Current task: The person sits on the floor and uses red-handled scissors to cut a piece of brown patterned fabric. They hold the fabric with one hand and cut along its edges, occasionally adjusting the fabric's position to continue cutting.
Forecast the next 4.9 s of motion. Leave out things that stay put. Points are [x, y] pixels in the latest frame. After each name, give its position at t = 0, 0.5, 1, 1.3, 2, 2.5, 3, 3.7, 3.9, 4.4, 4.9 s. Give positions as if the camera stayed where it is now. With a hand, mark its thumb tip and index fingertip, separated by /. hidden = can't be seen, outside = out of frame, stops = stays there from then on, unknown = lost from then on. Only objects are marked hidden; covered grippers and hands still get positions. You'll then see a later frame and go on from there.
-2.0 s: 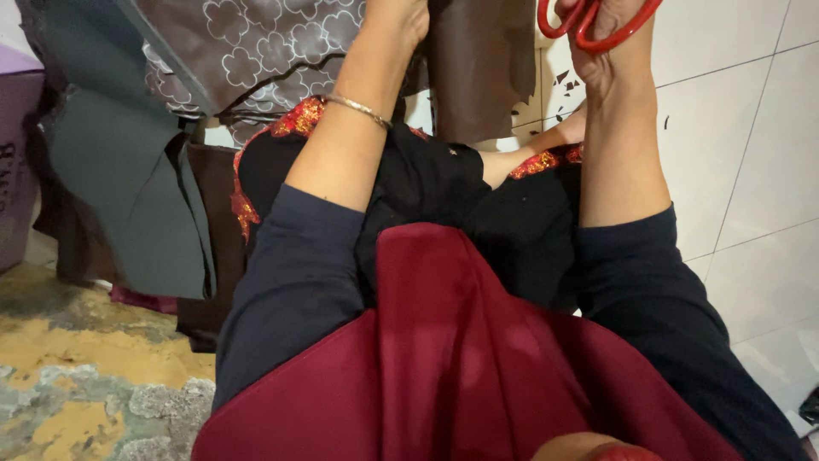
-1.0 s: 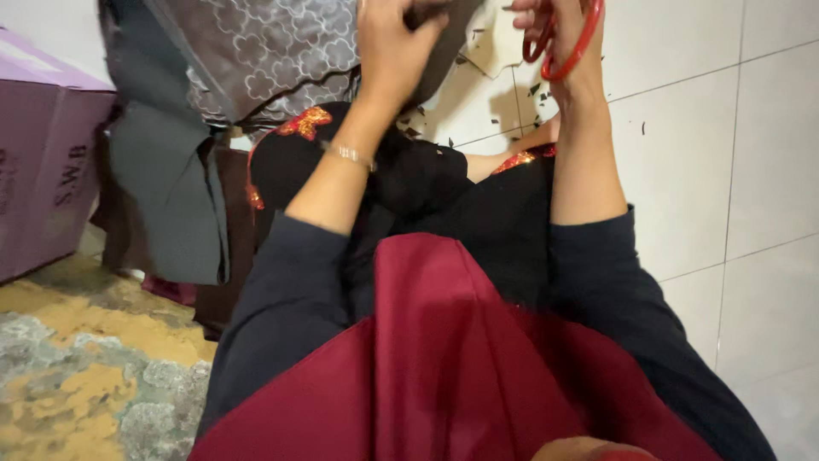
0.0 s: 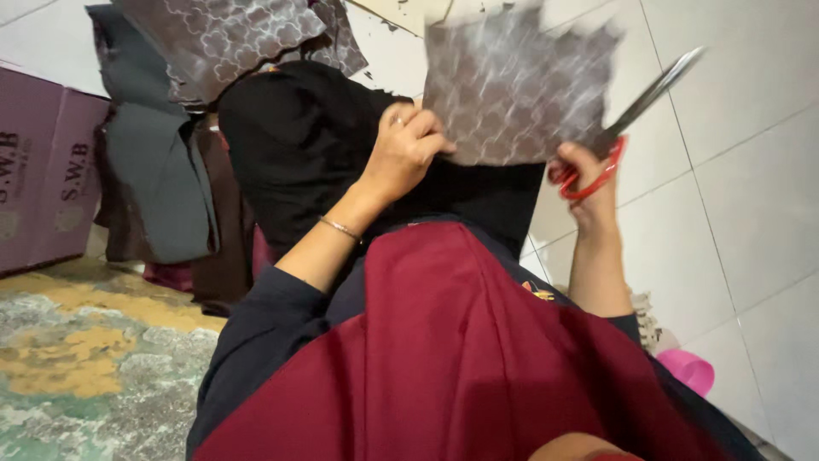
red-handled scissors: [610, 136] [581, 170] [616, 102] [595, 79] [524, 84] [567, 83] [531, 137] [527, 141] [524, 144] [524, 141] [531, 139]
brown flower-patterned fabric piece: [514, 90] [498, 127] [470, 76] [498, 69] [408, 76] [405, 89] [388, 90] [384, 102] [380, 93] stops
left hand: [438, 150]/[445, 150] [440, 170]/[440, 142] [382, 122]/[372, 66] [440, 180]/[429, 79] [396, 99]/[398, 77] [362, 111]/[363, 86] [314, 89]/[306, 77] [340, 89]/[303, 64] [340, 87]/[307, 68] [338, 83]/[305, 70] [334, 81]/[298, 71]
right hand: [566, 148]/[567, 145] [547, 181]/[549, 182] [552, 114]/[561, 99] [526, 89]/[526, 73] [483, 129]/[478, 111] [560, 104]/[531, 87] [528, 186]/[515, 151] [529, 198]/[515, 164] [528, 200]/[512, 164] [527, 194]/[508, 164] [540, 194]/[520, 168]

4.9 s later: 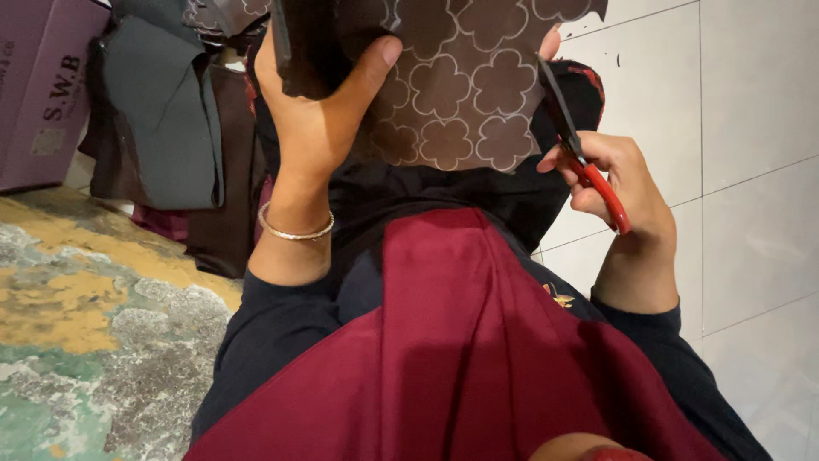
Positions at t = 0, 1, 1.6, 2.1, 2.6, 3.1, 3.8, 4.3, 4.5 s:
red-handled scissors: [573, 146] [576, 132] [580, 132] [581, 130] [583, 134] stops
brown flower-patterned fabric piece: [433, 64] [433, 77] [437, 79] [450, 84] [448, 85] [455, 86] [448, 91] [449, 91] [470, 95]
left hand: [389, 46]/[352, 26] [406, 68]/[370, 44] [409, 68]/[378, 40] [418, 73]/[385, 49] [424, 80]/[391, 50] [429, 86]/[389, 46] [427, 90]/[382, 46] [432, 88]/[400, 56] [433, 94]/[395, 42]
right hand: [576, 206]/[550, 171] [578, 190]/[570, 168] [579, 173]/[574, 165] [576, 159]/[580, 167] [570, 155]/[568, 169] [561, 147]/[555, 159] [569, 153]/[565, 171] [566, 147]/[561, 170] [572, 149]/[560, 156]

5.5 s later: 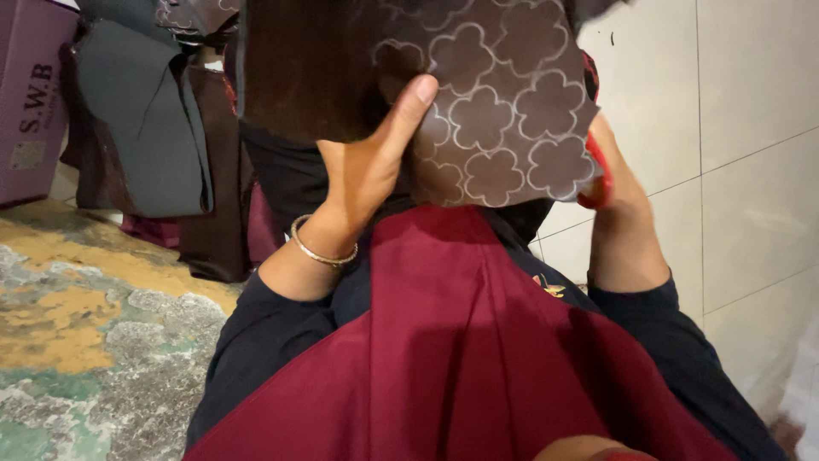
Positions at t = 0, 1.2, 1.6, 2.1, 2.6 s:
red-handled scissors: [591, 141] [670, 66] [636, 94] [550, 146] [538, 137]
brown flower-patterned fabric piece: [433, 87] [511, 57] [429, 70] [435, 40] [458, 5]
left hand: [424, 84]/[400, 60] [507, 113]/[529, 72] [503, 78]/[510, 51] [493, 71]/[494, 33] [492, 63]/[518, 9]
right hand: [548, 160]/[539, 111] [593, 66]/[598, 38] [593, 143]/[579, 119] [520, 187]/[537, 162] [511, 179]/[526, 158]

